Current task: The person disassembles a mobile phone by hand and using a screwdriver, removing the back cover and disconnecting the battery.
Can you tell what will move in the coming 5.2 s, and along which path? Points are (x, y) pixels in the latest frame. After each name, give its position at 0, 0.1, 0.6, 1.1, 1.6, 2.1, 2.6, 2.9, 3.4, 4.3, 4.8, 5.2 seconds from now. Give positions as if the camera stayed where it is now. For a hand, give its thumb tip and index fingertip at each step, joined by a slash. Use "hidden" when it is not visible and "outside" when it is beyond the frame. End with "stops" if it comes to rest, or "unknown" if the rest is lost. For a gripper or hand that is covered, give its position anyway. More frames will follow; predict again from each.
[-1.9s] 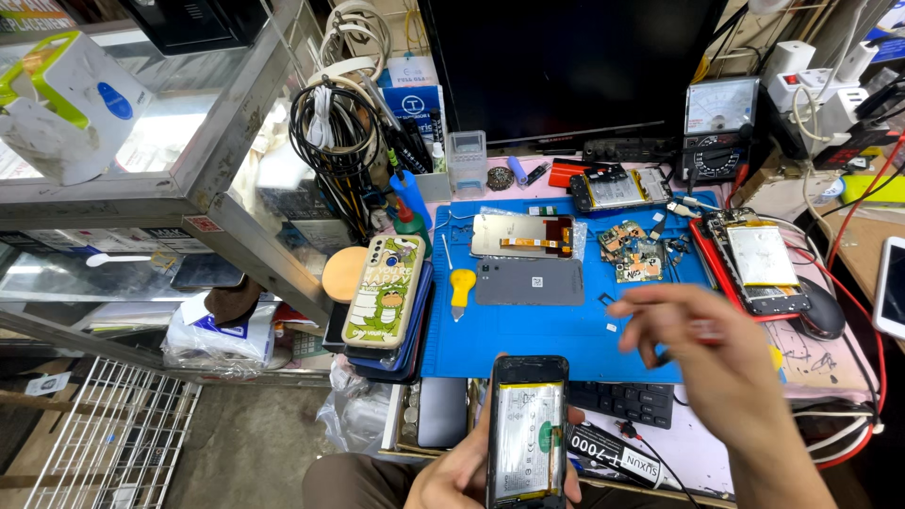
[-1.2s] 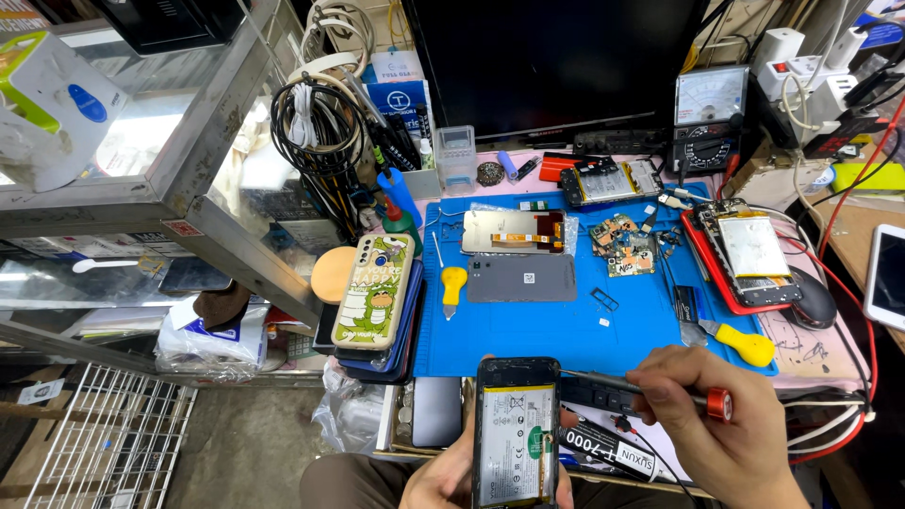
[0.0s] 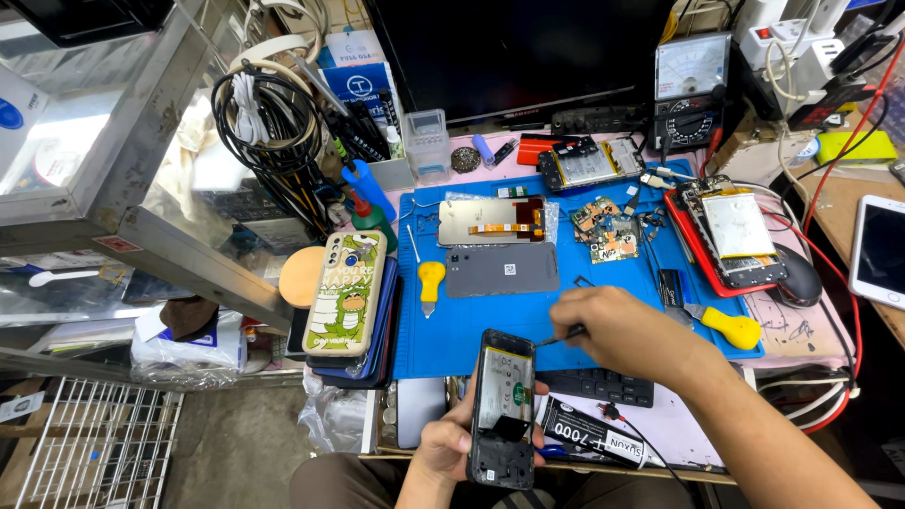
opened smartphone with exposed battery: (503, 409) (500, 411) (499, 410) (502, 410) (504, 402) (527, 403) (531, 410) (531, 411) (522, 416) (511, 399) (521, 379) (511, 348)
precision screwdriver with red cap: (573, 335) (574, 335) (557, 332) (572, 326) (682, 291) (662, 297) stops
left hand: (460, 446)/(507, 349) (460, 443)/(508, 349) (459, 443)/(504, 348) (461, 444)/(507, 349) (470, 448)/(497, 332) (493, 452)/(513, 329) (509, 460)/(513, 340) (508, 461)/(517, 341) (493, 459)/(514, 347) (477, 454)/(495, 325) (528, 438)/(495, 312) (532, 421)/(514, 300)
right hand: (562, 350)/(568, 338) (561, 353)/(556, 333) (553, 327)/(551, 314) (577, 337)/(559, 319) (674, 299)/(692, 305) (565, 348)/(566, 337) (546, 352)/(550, 345) (548, 355)/(552, 350) (542, 357)/(553, 349) (595, 296)/(595, 288) (547, 341)/(537, 307) (538, 342)/(529, 304)

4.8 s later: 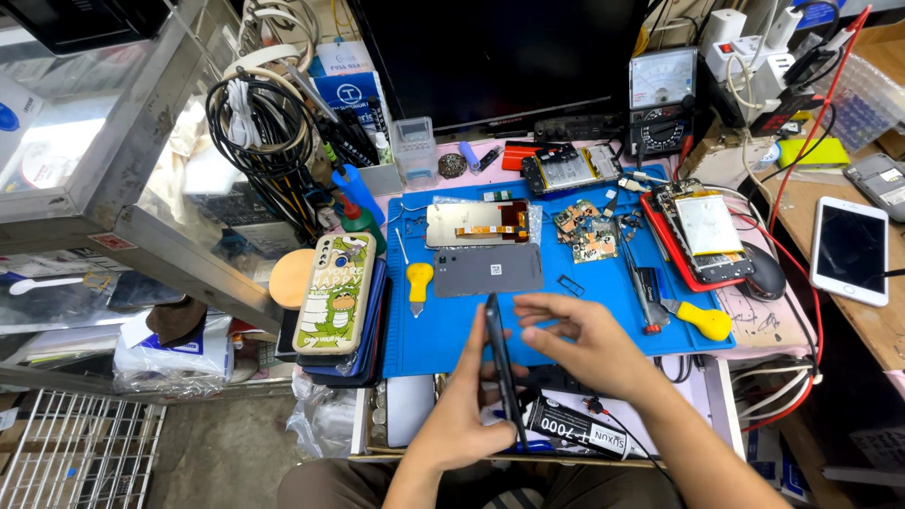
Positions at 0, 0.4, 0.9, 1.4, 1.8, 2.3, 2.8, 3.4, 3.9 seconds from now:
opened smartphone with exposed battery: (505, 370) (496, 341) (492, 342) (491, 341) (479, 346) (473, 354) (489, 302) (462, 326) (447, 335)
left hand: (512, 426)/(480, 307) (516, 410)/(497, 294) (513, 414)/(497, 299) (499, 412)/(509, 311) (462, 405)/(517, 338) (470, 396)/(529, 366) (445, 339)/(397, 270) (500, 367)/(396, 280) (487, 382)/(405, 287)
right hand: (530, 334)/(521, 303) (521, 335)/(512, 300) (512, 337)/(510, 287) (526, 327)/(520, 304) (529, 357)/(502, 311) (536, 359)/(512, 315) (552, 342)/(548, 318) (528, 390)/(507, 350) (513, 403)/(491, 358)

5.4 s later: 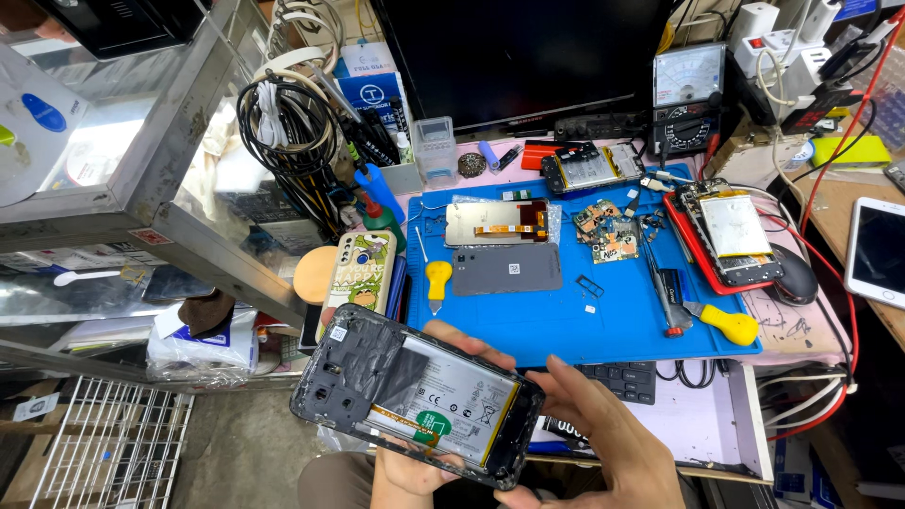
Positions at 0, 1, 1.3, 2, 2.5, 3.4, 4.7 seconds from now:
opened smartphone with exposed battery: (417, 396) (408, 405) (416, 399) (439, 401) (441, 397) (467, 323) (477, 324)
precision screwdriver with red cap: (660, 290) (660, 290) (660, 290) (660, 290) (660, 290) (660, 290) (584, 345)
black plastic phone midframe cover: (414, 396) (405, 405) (413, 399) (436, 401) (438, 397) (467, 319) (479, 319)
left hand: (459, 461)/(463, 341) (448, 461)/(465, 358) (450, 456)/(466, 350) (478, 460)/(485, 353) (483, 457)/(487, 348) (491, 362)/(490, 319) (505, 362)/(507, 309)
right hand: (505, 492)/(558, 354) (527, 477)/(555, 377) (541, 457)/(536, 407) (578, 448)/(558, 425) (557, 438)/(561, 410) (698, 314)/(700, 305) (581, 355)/(595, 351)

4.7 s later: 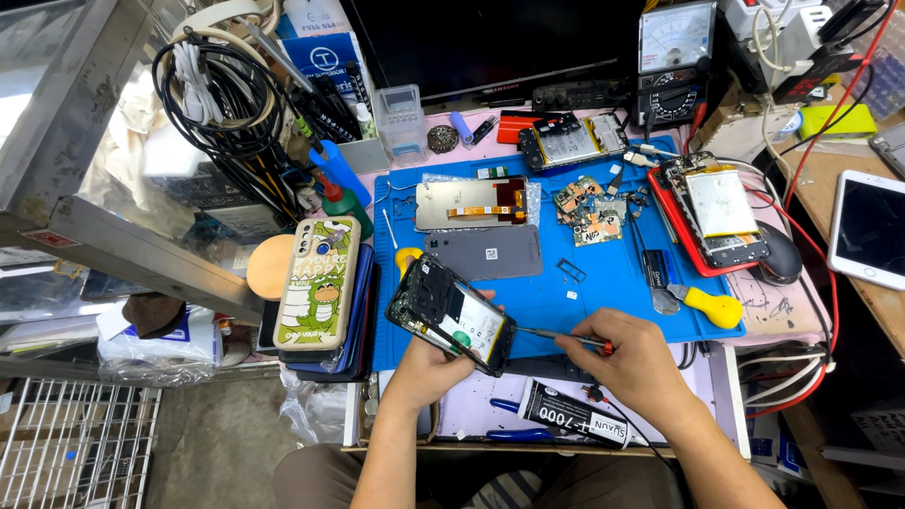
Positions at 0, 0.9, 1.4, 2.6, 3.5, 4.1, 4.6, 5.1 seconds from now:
opened smartphone with exposed battery: (451, 315) (453, 314) (447, 313) (447, 310) (449, 306) (449, 308) (449, 317) (471, 332)
precision screwdriver with red cap: (566, 336) (564, 335) (558, 335) (558, 330) (555, 324) (557, 328) (661, 286) (671, 296)
black plastic phone midframe cover: (452, 310) (454, 309) (449, 308) (449, 306) (451, 302) (451, 303) (451, 312) (474, 328)
left hand: (482, 355)/(482, 297) (484, 355)/(486, 296) (476, 352)/(483, 296) (478, 350)/(484, 296) (469, 351)/(484, 294) (472, 349)/(485, 292) (478, 355)/(480, 295) (497, 377)/(505, 310)
right hand: (562, 344)/(577, 339) (545, 346)/(541, 334) (532, 358)/(526, 303) (544, 336)/(548, 329) (547, 327)/(561, 330) (559, 335)/(548, 337) (659, 291)/(658, 281) (543, 350)/(545, 343)

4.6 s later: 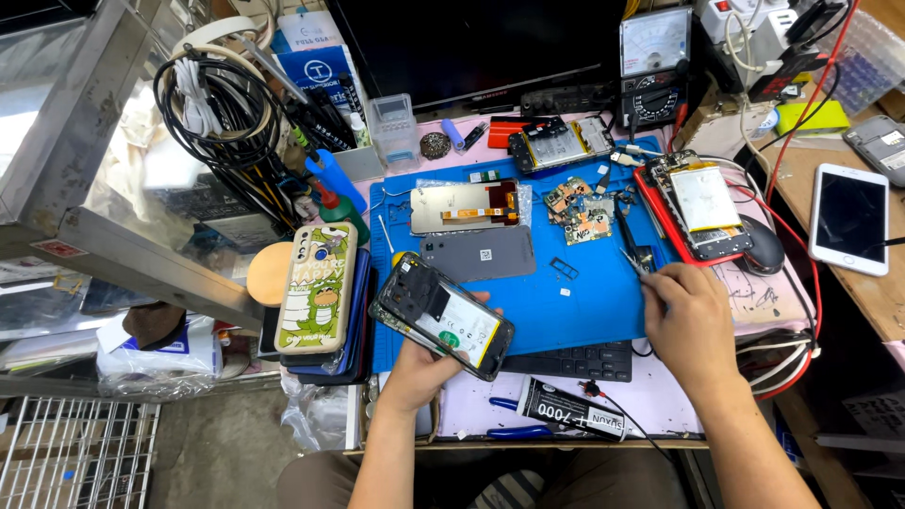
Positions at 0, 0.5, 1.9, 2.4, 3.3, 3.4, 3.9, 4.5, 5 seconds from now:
opened smartphone with exposed battery: (443, 318) (464, 333) (431, 336) (447, 318) stops
precision screwdriver with red cap: (646, 281) (656, 291) (656, 291) (647, 284) (562, 339) (562, 339) (559, 319) (555, 318) (545, 326)
black plastic phone midframe cover: (444, 314) (467, 328) (431, 336) (448, 314) stops
left hand: (472, 355)/(472, 297) (491, 376)/(497, 310) (472, 373)/(461, 305) (474, 358)/(474, 300) (466, 355)/(470, 298) (468, 355)/(470, 298) (468, 354)/(470, 297) (471, 353)/(472, 297) (465, 357)/(470, 297)
right hand: (646, 287)/(644, 276) (535, 348)/(537, 341) (561, 356)/(573, 360) (645, 294)/(657, 284) (553, 343)/(549, 329) (552, 345)/(548, 329) (548, 325)/(544, 313) (547, 326)/(544, 314) (533, 325)/(558, 333)

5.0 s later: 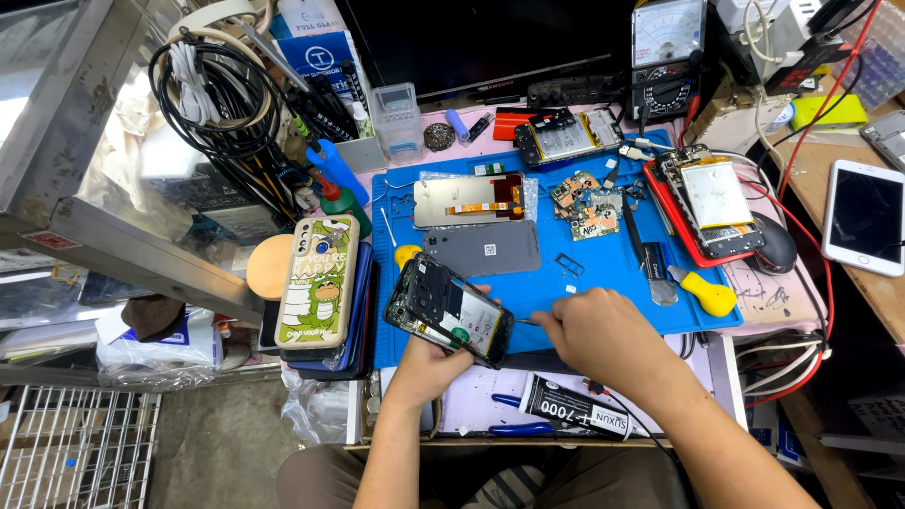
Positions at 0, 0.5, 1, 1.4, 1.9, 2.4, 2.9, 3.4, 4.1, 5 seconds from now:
opened smartphone with exposed battery: (450, 311) (447, 308) (448, 308) (447, 308) (463, 311) (469, 313) (456, 306) (453, 306) (456, 308) (470, 305)
precision screwdriver with red cap: (552, 321) (552, 316) (555, 309) (660, 287) (650, 288) (650, 288) (650, 288) (650, 288) (650, 288) hidden
black plastic phone midframe cover: (452, 307) (450, 304) (451, 304) (450, 303) (466, 307) (475, 309) (463, 302) (459, 301) (462, 301) (554, 220)
left hand: (470, 351)/(475, 290) (468, 352)/(475, 290) (469, 350)/(476, 290) (473, 345)/(475, 290) (493, 350)/(494, 293) (502, 352)/(499, 294) (488, 344)/(486, 289) (486, 340)/(480, 288) (488, 345)/(484, 288) (495, 343)/(480, 279)
right hand: (539, 319)/(564, 328) (539, 314)/(532, 288) (556, 322)/(536, 296) (642, 291)/(648, 278) (565, 323)/(566, 317) (532, 328)/(539, 324) (544, 309)/(557, 298) (592, 262)/(591, 252) (516, 367)/(518, 296) (573, 288)/(613, 227)

